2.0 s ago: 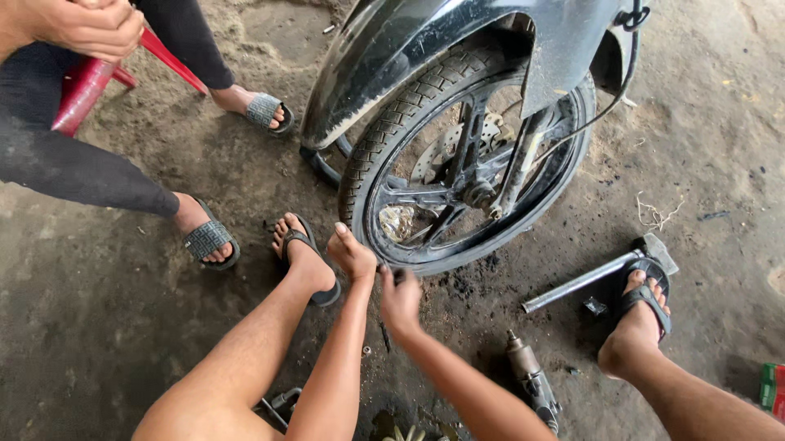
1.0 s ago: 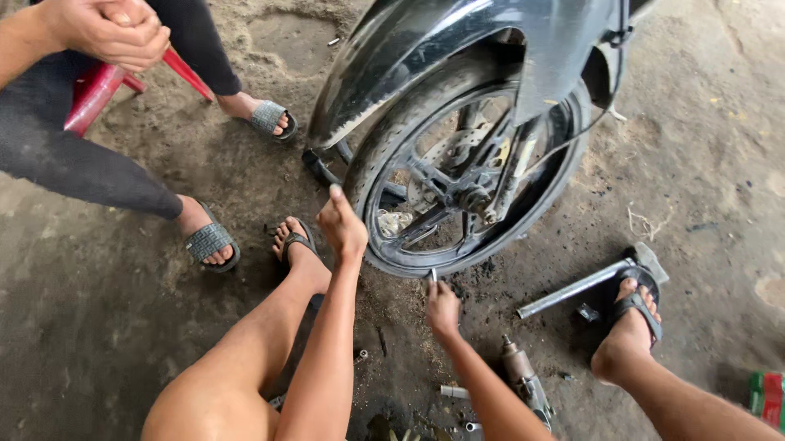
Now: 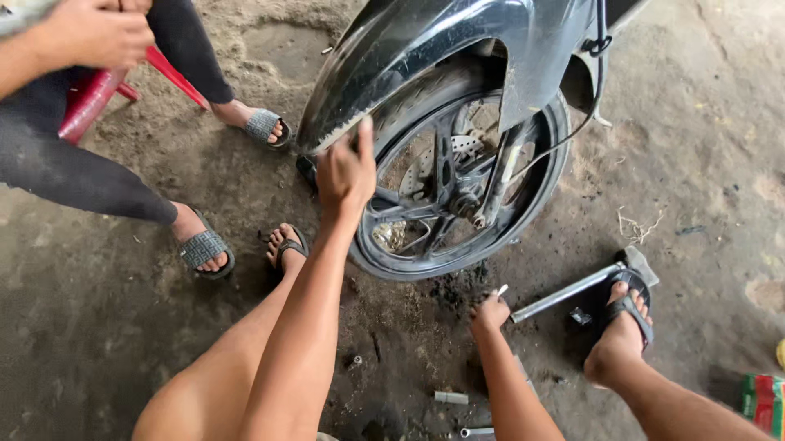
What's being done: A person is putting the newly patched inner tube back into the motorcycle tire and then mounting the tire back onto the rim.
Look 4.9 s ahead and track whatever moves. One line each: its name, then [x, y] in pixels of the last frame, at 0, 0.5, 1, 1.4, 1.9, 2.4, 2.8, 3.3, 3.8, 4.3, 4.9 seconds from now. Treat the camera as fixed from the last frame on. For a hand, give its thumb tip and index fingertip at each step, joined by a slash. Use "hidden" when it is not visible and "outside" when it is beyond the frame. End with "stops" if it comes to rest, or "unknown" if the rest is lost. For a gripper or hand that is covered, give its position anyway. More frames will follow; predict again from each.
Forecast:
small metal tire lever: [499, 293] [373, 238] [380, 245] [381, 246] [372, 214] [404, 250] [392, 258] [386, 261] [370, 274] [400, 255] [398, 268]
left hand: [371, 120]/[367, 147] [376, 188]/[336, 183] [356, 203]/[330, 194] [380, 146]/[356, 157] [336, 258]/[343, 253] [336, 222]/[338, 217] [336, 230]/[345, 224] [346, 236]/[341, 235] [344, 225]/[345, 227] [329, 232]/[335, 223] [340, 252]/[356, 260]
right hand: [492, 291]/[494, 298] [355, 251]/[366, 220] [371, 261]/[375, 243] [370, 262]/[378, 241] [347, 223]/[360, 210] [401, 262]/[404, 258] [396, 261]/[391, 260] [389, 264]/[386, 265] [366, 283]/[364, 295] [415, 262]/[411, 261] [405, 287]/[410, 283]

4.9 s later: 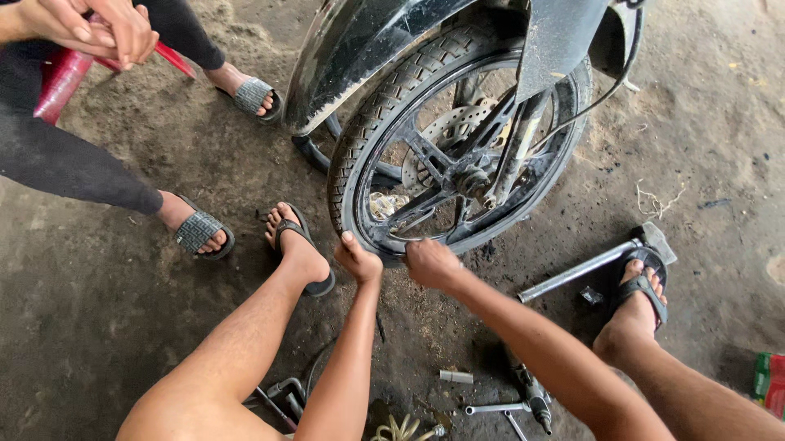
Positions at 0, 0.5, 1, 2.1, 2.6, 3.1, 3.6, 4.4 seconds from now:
small metal tire lever: [405, 252] [376, 258] [375, 260] [399, 266] [369, 262] [408, 261] [398, 245] [376, 261]
left hand: [344, 237]/[361, 245] [335, 214]/[349, 222] [340, 221]/[346, 213] [407, 130]/[349, 128] [361, 176]/[317, 157] [346, 197]/[347, 210] [319, 224]/[333, 216] [329, 215]/[345, 228]
right hand: [412, 272]/[418, 268] [382, 263]/[372, 277] [375, 265]/[360, 282] [396, 277]/[393, 289] [365, 271]/[357, 282] [411, 274]/[405, 256] [396, 244]/[394, 242] [379, 255]/[370, 267]

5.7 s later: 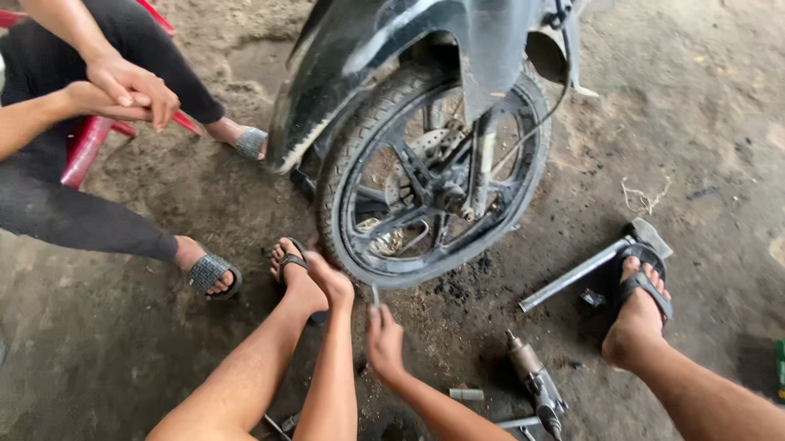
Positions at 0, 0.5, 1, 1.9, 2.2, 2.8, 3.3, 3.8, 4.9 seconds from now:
small metal tire lever: [375, 296] [381, 247] [385, 244] [370, 249] [371, 247] [397, 257] [398, 260] [364, 226] [375, 250]
left hand: [307, 252]/[316, 229] [307, 232]/[336, 240] [359, 228]/[328, 240] [316, 213]/[329, 224] [312, 203]/[326, 227] [362, 212]/[326, 217] [357, 145]/[344, 156] [315, 248]/[342, 238] [324, 228]/[338, 227]
right hand: [373, 309]/[366, 319] [363, 253]/[377, 257] [356, 254]/[369, 259] [353, 265]/[364, 244] [340, 273]/[364, 260] [389, 284]/[394, 259] [386, 284]/[393, 259] [349, 233]/[362, 209] [375, 259]/[379, 261]

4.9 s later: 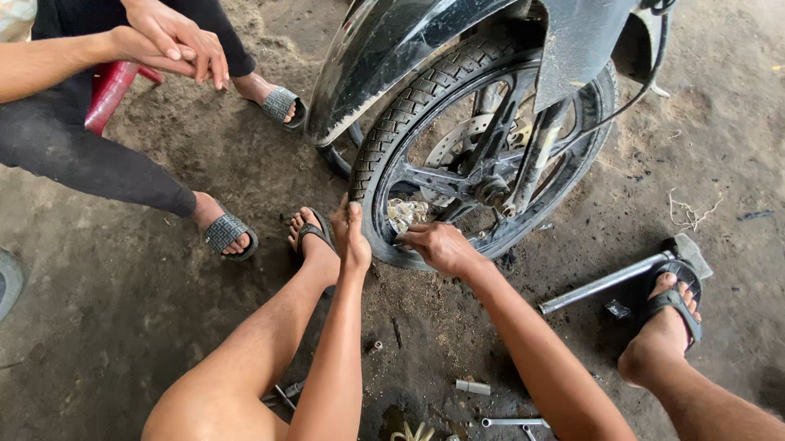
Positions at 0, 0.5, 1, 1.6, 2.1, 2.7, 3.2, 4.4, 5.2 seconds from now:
small metal tire lever: [402, 236] [404, 246] [388, 263] [379, 260] [376, 260] [400, 198] [399, 203] [418, 242] [405, 251]
left hand: [352, 207]/[366, 207] [374, 205]/[376, 215] [372, 208]/[370, 218] [371, 195]/[368, 206] [381, 200]/[380, 203] [363, 128]/[380, 156] [398, 116]/[375, 123] [339, 231]/[363, 222] [347, 220]/[368, 239]
right hand: [401, 245]/[405, 248] [403, 258]/[419, 256] [387, 269]/[374, 281] [376, 271]/[368, 281] [369, 266]/[354, 282] [374, 216]/[393, 222] [363, 226]/[389, 230] [415, 248]/[415, 249] [407, 262]/[417, 267]

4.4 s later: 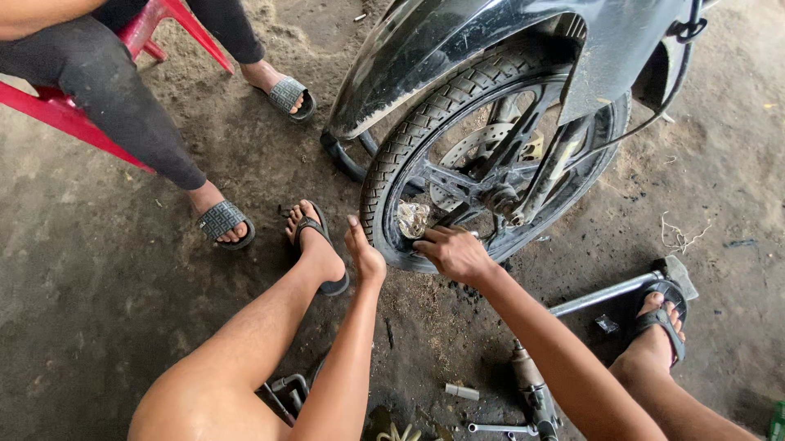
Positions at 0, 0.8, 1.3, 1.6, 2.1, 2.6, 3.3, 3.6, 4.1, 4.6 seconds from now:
small metal tire lever: [423, 245] [410, 252] [395, 265] [391, 267] [390, 264] [385, 273] [417, 197] [413, 204] [409, 218] [401, 220]
left hand: [344, 227]/[368, 221] [355, 217]/[374, 238] [356, 213]/[364, 235] [349, 217]/[369, 235] [358, 200]/[366, 224] [358, 203]/[359, 224] [364, 151]/[380, 179] [381, 173]/[379, 175] [410, 183]/[366, 176] [427, 169]/[377, 159]
right hand: [420, 251]/[420, 252] [412, 264]/[420, 269] [395, 267]/[384, 272] [387, 277]/[381, 287] [388, 277]/[384, 290] [377, 284]/[369, 299] [403, 197]/[393, 202] [405, 207]/[397, 214] [402, 223]/[400, 230] [383, 221]/[391, 210]

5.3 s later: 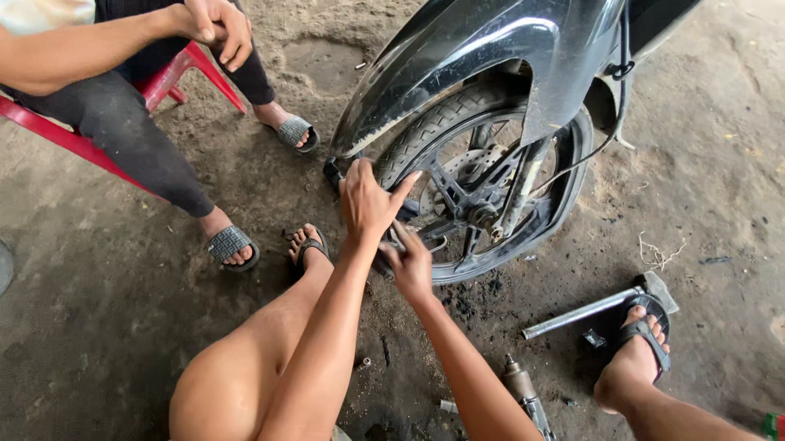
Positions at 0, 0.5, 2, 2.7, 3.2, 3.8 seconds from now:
small metal tire lever: [396, 239] [404, 259] [422, 257] [406, 263] stops
left hand: [417, 178]/[374, 168] [400, 200]/[361, 191] [378, 246]/[375, 245] [370, 222]/[372, 226] [369, 223]/[372, 226] [369, 227]/[375, 233]
right hand: [378, 245]/[390, 219] [389, 270]/[396, 251] [423, 271]/[421, 264] [408, 266]/[407, 266] [414, 267]/[411, 271] [421, 270]/[422, 275]

